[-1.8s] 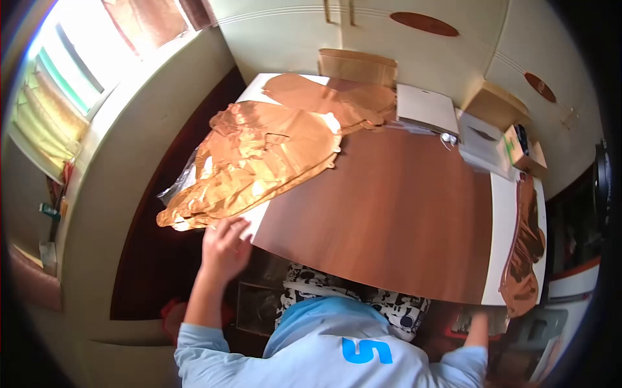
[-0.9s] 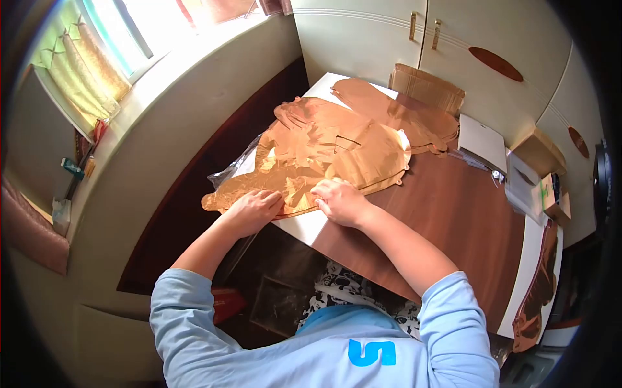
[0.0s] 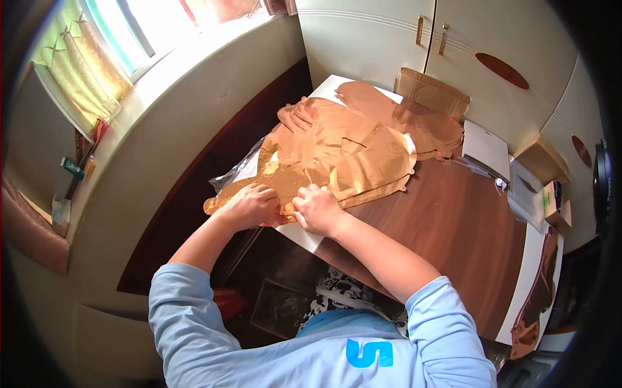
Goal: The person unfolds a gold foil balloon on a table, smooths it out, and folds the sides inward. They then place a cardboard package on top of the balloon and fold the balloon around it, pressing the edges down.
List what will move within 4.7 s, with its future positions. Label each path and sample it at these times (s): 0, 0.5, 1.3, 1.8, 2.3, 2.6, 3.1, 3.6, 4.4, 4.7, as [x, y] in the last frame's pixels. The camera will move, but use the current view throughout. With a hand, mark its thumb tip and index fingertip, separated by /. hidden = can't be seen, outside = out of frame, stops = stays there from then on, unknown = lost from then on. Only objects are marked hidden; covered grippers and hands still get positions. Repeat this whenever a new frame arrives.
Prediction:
gold foil letter A balloon: [332, 155] [332, 155] [329, 155] [347, 129] [371, 129] [365, 126] [398, 190] [429, 245] stops
left hand: [277, 217]/[278, 206] [278, 221]/[284, 208] [275, 203]/[269, 198] [313, 200]/[311, 169] [326, 171]/[313, 161] [358, 137]/[351, 119] [338, 120]/[317, 95] [398, 232]/[411, 205] [438, 259]/[454, 236] [494, 261]/[507, 250]
right hand: [295, 216]/[300, 207] [294, 218]/[299, 211] [290, 202]/[294, 202] [357, 110]/[366, 116] [449, 91]/[447, 85] [428, 120]/[427, 115] [456, 286]/[452, 281] [484, 267]/[488, 246] [544, 260]/[547, 264] [545, 260]/[545, 266]

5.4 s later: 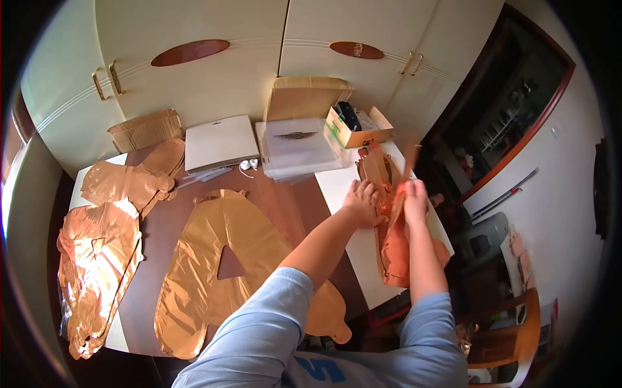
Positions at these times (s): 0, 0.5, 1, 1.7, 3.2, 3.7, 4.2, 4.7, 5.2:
copper-gold foil letter balloon: [400, 218] [511, 286] [359, 289] [228, 287] [235, 274] stops
copper-gold foil letter balloon: [134, 180] [134, 180] [134, 180] [134, 180] [131, 177] [131, 178] [132, 177] [129, 177] [105, 136]
left hand: [386, 217]/[376, 186] [387, 225]/[375, 189] [282, 239]/[285, 211] [192, 318]/[180, 290] [149, 169]/[149, 167] [154, 179]/[156, 172] [152, 179]/[149, 161] [151, 169]/[149, 173] [78, 119]/[82, 135]
right hand: [410, 182]/[408, 185] [538, 259]/[535, 252] [346, 218]/[341, 221] [215, 224]/[217, 213] [174, 187]/[175, 183] [173, 185]/[175, 186] [168, 172]/[167, 175] [148, 170]/[151, 162] [157, 192]/[165, 167]

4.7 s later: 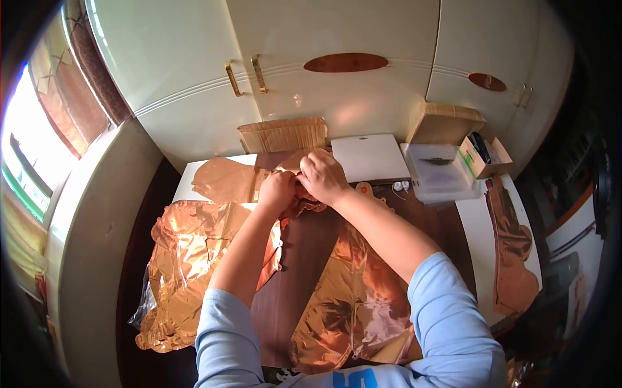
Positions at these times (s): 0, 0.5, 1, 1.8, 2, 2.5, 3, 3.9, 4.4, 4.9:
copper-gold foil letter balloon: [260, 179] [233, 134] [140, 113] [357, 154] [374, 132] [387, 291] [402, 299] [397, 299] [397, 302] [392, 286]
left hand: [296, 177]/[290, 180] [210, 111]/[211, 129] [113, 80]/[116, 88] [347, 346]/[361, 335] [359, 335]/[367, 303] [358, 333]/[360, 306] [358, 333]/[361, 303] [357, 323]/[359, 298] [372, 312]/[372, 285] [383, 298]/[383, 269]
right hand: [298, 178]/[304, 170] [299, 201]/[306, 176] [298, 184]/[306, 160] [389, 133]/[387, 122] [436, 102]/[437, 86] [439, 334]/[436, 328] [428, 349]/[429, 342] [416, 359]/[418, 350] [428, 364]/[434, 336] [421, 257]/[431, 251]

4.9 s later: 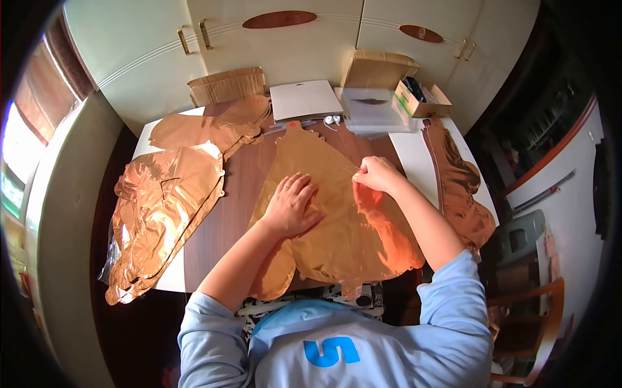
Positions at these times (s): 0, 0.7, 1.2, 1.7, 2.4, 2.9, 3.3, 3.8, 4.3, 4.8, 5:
copper-gold foil letter balloon: [330, 209] [327, 209] [327, 211] [328, 213] [328, 213] [336, 218] [337, 220] [331, 220] [330, 218] [335, 217] [335, 217]
left hand: [320, 215]/[316, 186] [323, 216]/[315, 186] [322, 215]/[313, 184] [320, 211]/[319, 181] [317, 225]/[317, 196] [319, 229]/[318, 195] stops
right hand: [356, 179]/[365, 174] [349, 192]/[344, 175] [337, 195]/[331, 173] [336, 198]/[330, 172] [360, 204]/[361, 184] [391, 267]/[381, 275] [387, 269]/[383, 272] [348, 285]/[348, 278] [367, 247]/[364, 232] [353, 252]/[352, 228] [351, 252]/[351, 227]

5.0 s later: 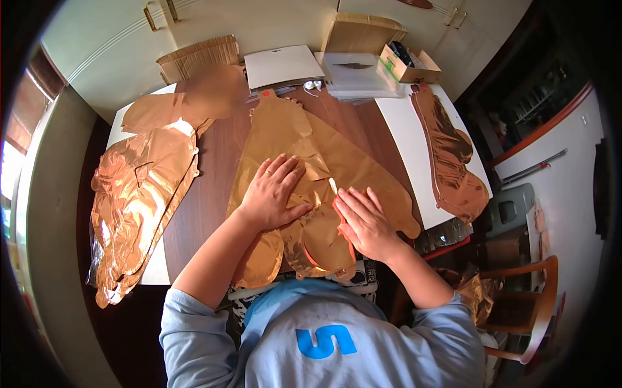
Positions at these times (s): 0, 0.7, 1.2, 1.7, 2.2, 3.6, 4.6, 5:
gold foil letter A balloon: [356, 172] [356, 172] [356, 172] [356, 172] [356, 172] [356, 172] [301, 201] [300, 197]
left hand: [308, 205]/[301, 168] [325, 194]/[303, 164] [337, 192]/[307, 166] [337, 194]/[303, 164] [337, 193]/[303, 161] [325, 205]/[305, 164] [302, 188]/[299, 158] [299, 187]/[296, 155]
right hand: [340, 228]/[338, 201] [337, 231]/[336, 198] [336, 234]/[336, 198] [348, 276]/[348, 238] [352, 238]/[347, 219] [356, 218]/[355, 201] [332, 176]/[335, 155] [329, 186]/[324, 158]

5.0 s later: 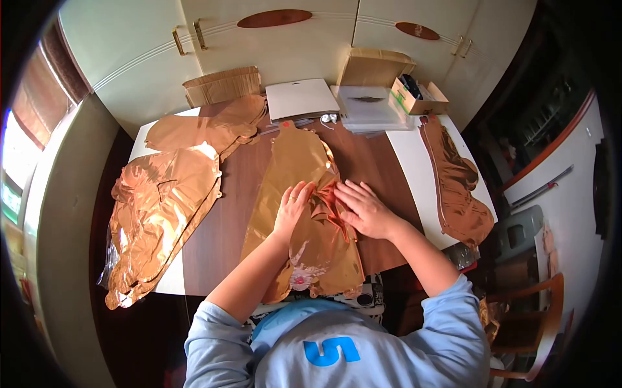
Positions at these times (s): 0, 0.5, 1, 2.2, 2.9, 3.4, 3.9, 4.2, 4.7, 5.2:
left hand: [314, 213]/[313, 184] [307, 208]/[313, 185] [302, 205]/[317, 188] [299, 210]/[314, 188] [309, 216]/[311, 194] [311, 218]/[312, 193] [323, 203]/[326, 182] [331, 180]/[333, 162] [327, 166]/[326, 148] [296, 187]/[292, 168]

